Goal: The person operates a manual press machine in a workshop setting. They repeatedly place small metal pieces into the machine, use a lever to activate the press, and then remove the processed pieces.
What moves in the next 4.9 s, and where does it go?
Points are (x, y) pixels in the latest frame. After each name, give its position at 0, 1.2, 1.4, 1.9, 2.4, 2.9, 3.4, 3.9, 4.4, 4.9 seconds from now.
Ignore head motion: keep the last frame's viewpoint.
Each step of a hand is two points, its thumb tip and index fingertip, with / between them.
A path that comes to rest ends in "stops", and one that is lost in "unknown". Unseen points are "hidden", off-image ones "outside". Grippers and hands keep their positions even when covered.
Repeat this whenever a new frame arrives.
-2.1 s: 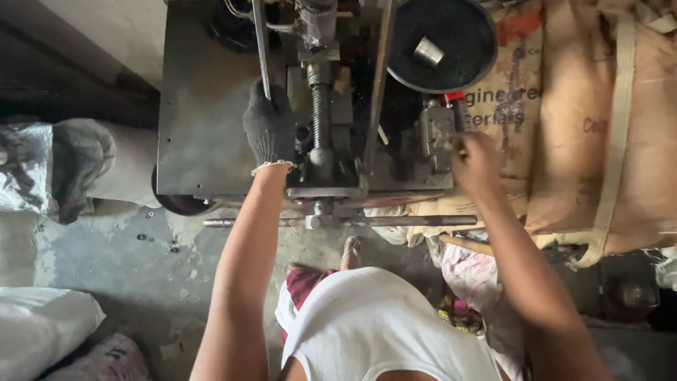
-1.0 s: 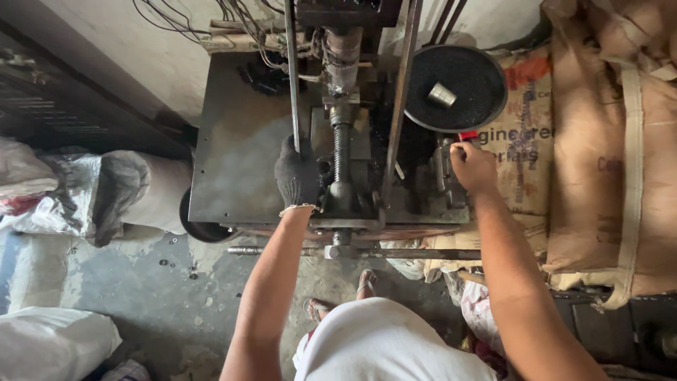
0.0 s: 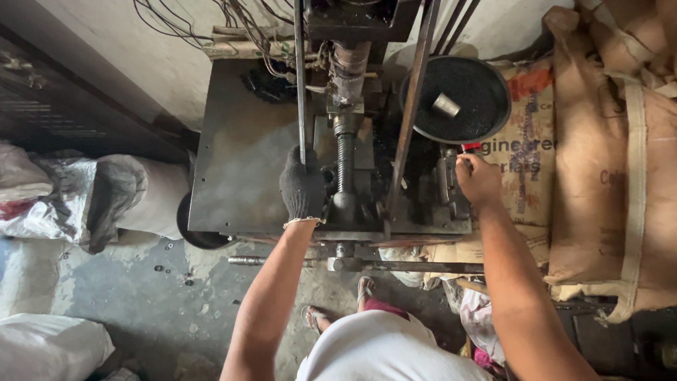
long steel screw crossbar handle: (343, 264) (343, 264) (343, 264) (343, 264) (343, 264) (346, 259) (352, 253) (358, 259) (296, 260) (362, 264)
small metal valve lever: (464, 157) (466, 158) (469, 157) (498, 190) (496, 192) hidden hidden hidden hidden hidden
left hand: (308, 150)/(307, 148) (308, 153)/(308, 150) (307, 154)/(307, 151) (330, 158)/(319, 144) (331, 162)/(315, 144) (286, 266)/(283, 251) (288, 252)/(281, 252) (304, 257)/(302, 253) (263, 221)/(270, 214) (250, 206)/(257, 199)
right hand: (458, 162)/(460, 156) (472, 158)/(468, 153) (484, 159)/(480, 151) (480, 199)/(485, 194) (485, 213)/(490, 195) (504, 217)/(486, 214) (561, 248)/(532, 252) (567, 264)/(544, 272) (262, 258)/(270, 246) (400, 235)/(399, 237)

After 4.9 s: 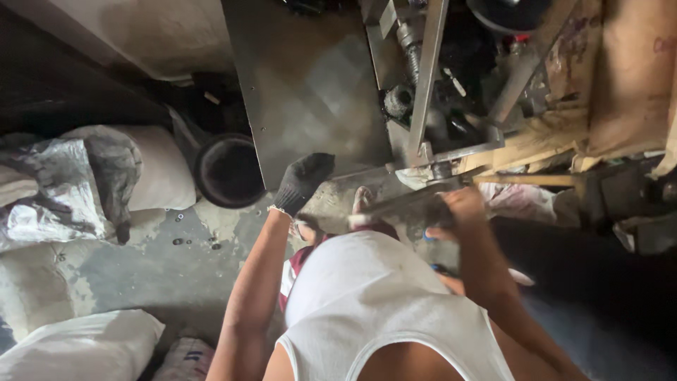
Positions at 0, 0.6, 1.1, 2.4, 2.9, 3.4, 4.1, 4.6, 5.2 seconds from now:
thick metal mold upper block: hidden hidden (394, 32) (320, 145) (326, 139) (325, 141) (343, 135) (338, 136) (281, 148)
square metal mold cavity plate: hidden hidden hidden (320, 150) (326, 145) (325, 146) (349, 143) (345, 144) (324, 132)
left hand: (327, 170)/(331, 160) (339, 153)/(342, 140) (400, 22)/outside (332, 173)/(303, 146) (325, 169)/(312, 143) (336, 165)/(316, 112) (354, 157)/(353, 101) (342, 162)/(334, 111) (299, 176)/(253, 124)
right hand: (467, 161)/(463, 164) outside (438, 25)/(436, 25) outside unknown

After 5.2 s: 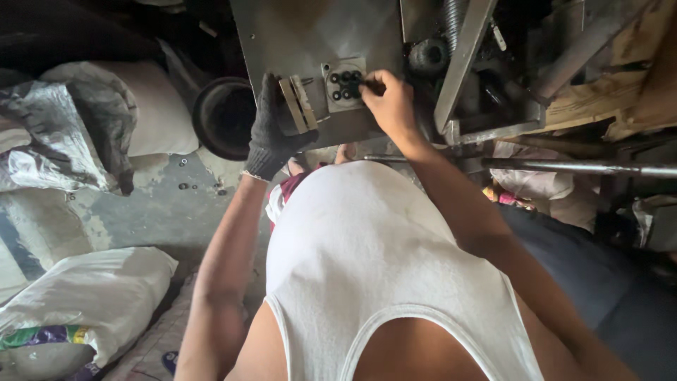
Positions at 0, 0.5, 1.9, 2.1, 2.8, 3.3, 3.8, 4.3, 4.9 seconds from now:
long steel screw crossbar handle: (465, 164) (465, 164) (465, 164) (465, 164) (465, 164) (465, 164) (465, 164) (465, 164) (446, 160)
thick metal mold upper block: (297, 104) (306, 109) (329, 102) (337, 100) outside outside outside outside outside
square metal mold cavity plate: (345, 85) (345, 85) (341, 107) (348, 105) outside hidden hidden hidden hidden
left hand: (316, 136)/(267, 76) (321, 142)/(280, 86) (319, 143)/(314, 86) (348, 135)/(320, 96) (422, 9)/outside outside outside (387, 61)/(391, 43) (320, 125)/(318, 109)
right hand: (361, 89)/(366, 83) outside (355, 115)/(359, 77) (399, 127)/(399, 94) (503, 98)/(510, 88) (491, 101)/(498, 99) (490, 101)/(495, 115) (555, 120)/(557, 108) (476, 153)/(485, 143)

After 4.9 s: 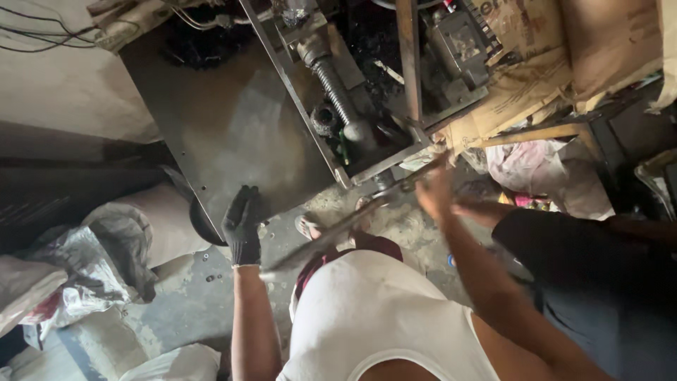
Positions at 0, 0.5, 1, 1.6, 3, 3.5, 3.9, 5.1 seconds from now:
long steel screw crossbar handle: (394, 190) (388, 188) (401, 193) (398, 202) (422, 209) stops
small metal valve lever: hidden hidden hidden hidden (494, 31) (469, 34) (473, 31) (477, 27)
left hand: (253, 204)/(248, 191) (285, 212)/(290, 200) (351, 230)/(348, 223) (323, 237)/(308, 225) (328, 113)/(316, 109) (330, 121)/(318, 119) (333, 120)/(323, 119) (333, 118)/(325, 118)
right hand: (417, 176)/(422, 163) (444, 193)/(449, 172) (555, 112)/(568, 98) (550, 116)/(542, 112) (473, 63)/(474, 50) (463, 40)/(460, 36) (467, 37)/(464, 32) (470, 36)/(468, 31)

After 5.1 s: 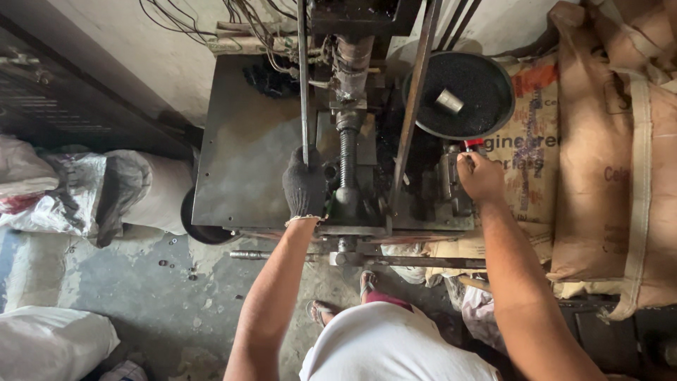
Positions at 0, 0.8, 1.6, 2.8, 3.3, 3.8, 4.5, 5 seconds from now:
long steel screw crossbar handle: (344, 258) (344, 258) (344, 258) (344, 258) (358, 258) (364, 259) (358, 255) (374, 269)
small steel cup: (450, 102) (450, 102) (450, 102) (450, 102) (438, 90) (427, 79) (437, 99) (437, 99)
small metal valve lever: (468, 155) (467, 155) (469, 148) (500, 189) hidden hidden hidden hidden
left hand: (312, 148)/(310, 148) (312, 150)/(310, 148) (314, 152)/(313, 146) (305, 248)/(302, 226) (296, 250)/(303, 242) (299, 252)/(306, 243) (285, 253)/(278, 250) (298, 260)/(296, 259)
right hand: (459, 158)/(462, 155) (463, 159)/(463, 155) (485, 153)/(478, 147) (490, 201)/(501, 185) (446, 136)/(450, 139) (431, 83)/(428, 77) (550, 232)/(537, 234) (574, 262)/(555, 272)

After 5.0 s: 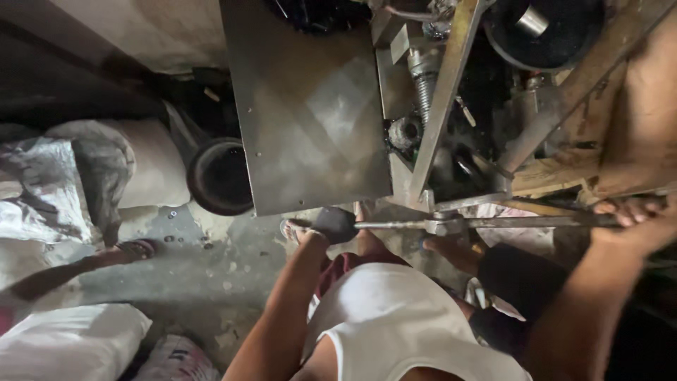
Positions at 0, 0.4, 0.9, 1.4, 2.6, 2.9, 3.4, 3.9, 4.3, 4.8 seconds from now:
long steel screw crossbar handle: (444, 224) (437, 223) (427, 212) (422, 217) (424, 235) stops
thick metal mold upper block: hidden hidden hidden hidden (391, 50) (346, 75) (304, 155) (327, 151) (330, 163) (283, 164)
square metal mold cavity plate: hidden hidden hidden hidden hidden (347, 83) (305, 160) (336, 156) (337, 171) (316, 159)
left hand: (353, 225)/(348, 224) (370, 216)/(372, 206) (314, 180)/(316, 168) (312, 185)/(316, 173) (386, 46)/(363, 28) (340, 90)/(328, 59) (316, 176)/(287, 131) (335, 179)/(322, 125) (338, 185)/(343, 130) (299, 192)/(277, 132)
right hand: (664, 196)/(647, 209) (536, 256)/(484, 236) (369, 214)/(371, 210) (587, 197)/(577, 197) (434, 49)/(427, 53) (457, 120)/(453, 112) (435, 173)/(439, 174) (438, 174)/(441, 174) (438, 173)/(442, 174) (377, 196)/(376, 193)

